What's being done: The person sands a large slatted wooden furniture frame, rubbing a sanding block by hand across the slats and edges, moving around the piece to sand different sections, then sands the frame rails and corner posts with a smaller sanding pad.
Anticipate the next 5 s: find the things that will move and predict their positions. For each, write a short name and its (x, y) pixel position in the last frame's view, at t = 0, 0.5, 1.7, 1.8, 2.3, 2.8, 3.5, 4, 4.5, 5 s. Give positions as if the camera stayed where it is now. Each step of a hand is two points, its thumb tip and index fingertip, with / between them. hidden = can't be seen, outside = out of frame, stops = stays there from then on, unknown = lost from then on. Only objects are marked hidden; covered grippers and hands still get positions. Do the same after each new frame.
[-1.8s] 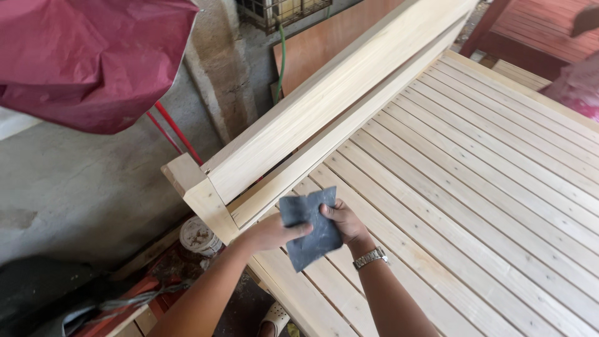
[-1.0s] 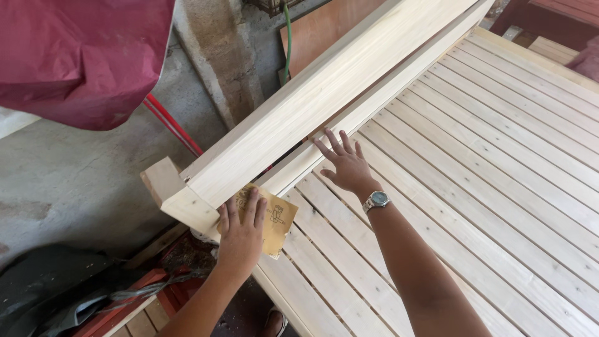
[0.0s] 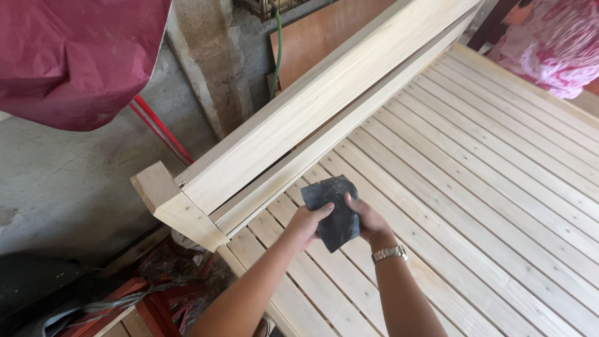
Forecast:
sandpaper sheet, dark gray with yellow backing: (332, 212) (317, 134) (319, 131) (292, 154) (356, 111) (353, 119) (270, 193) (310, 217) (258, 217) (345, 139)
left hand: (331, 206)/(334, 206) (282, 212)/(286, 216) (237, 223)/(247, 225) (240, 222)/(251, 224) (299, 203)/(299, 201) (305, 224)/(305, 223) (283, 231)/(282, 216) (316, 216)/(315, 209) (245, 218)/(251, 192) (340, 140)/(344, 111)
right hand: (345, 195)/(329, 198) (320, 122)/(305, 124) (327, 120)/(306, 117) (302, 140)/(283, 137) (368, 96)/(348, 92) (366, 109)/(346, 102) (286, 184)/(265, 185) (312, 209)/(307, 208) (323, 165)/(338, 147) (347, 164)/(359, 148)

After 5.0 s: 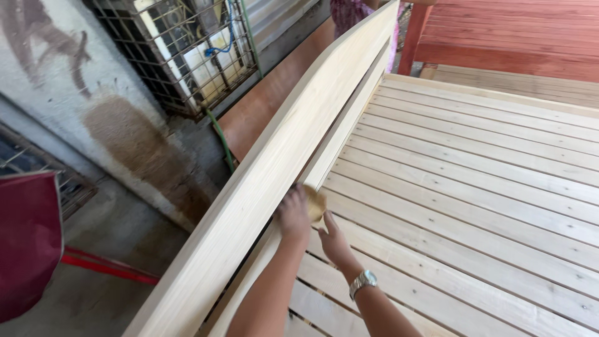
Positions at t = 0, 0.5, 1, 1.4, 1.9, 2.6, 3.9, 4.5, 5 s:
sandpaper sheet, dark gray with yellow backing: (308, 203) (262, 278) (331, 163) (306, 206) (289, 225) (313, 186) (302, 210) (317, 188) (327, 163)
left hand: (304, 205)/(296, 177) (254, 287)/(249, 255) (322, 171)/(325, 147) (304, 219)/(308, 195) (291, 239)/(290, 216) (313, 201)/(316, 180) (300, 228)/(303, 202) (315, 203)/(317, 180) (327, 178)/(331, 156)
right hand: (318, 228)/(326, 206) (321, 221)/(326, 199) (340, 245)/(350, 223) (342, 241)/(351, 222) (344, 239)/(349, 221) (345, 240)/(350, 223) (348, 239)/(350, 224) stops

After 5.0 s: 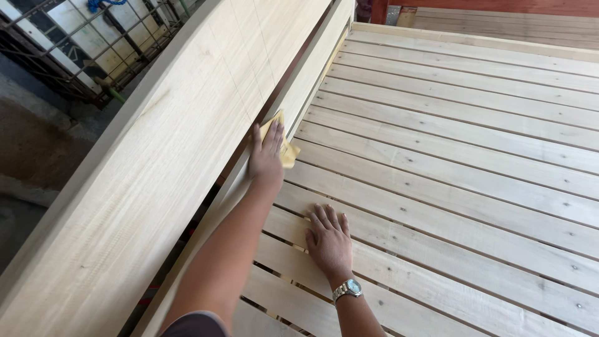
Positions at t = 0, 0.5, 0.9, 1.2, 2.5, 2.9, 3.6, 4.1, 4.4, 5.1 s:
sandpaper sheet, dark gray with yellow backing: (278, 139) outside (242, 210) (201, 293) (189, 318) outside outside outside outside outside
left hand: (279, 158)/(282, 130) outside/(174, 315) (235, 238)/(242, 207) (194, 312)/(202, 277) outside/(193, 304) outside outside outside outside outside
right hand: (310, 230)/(312, 211) (301, 248)/(308, 220) (276, 292)/(286, 259) (274, 291)/(284, 259) (278, 288)/(286, 259) (287, 279)/(292, 251) outside/(273, 323) stops

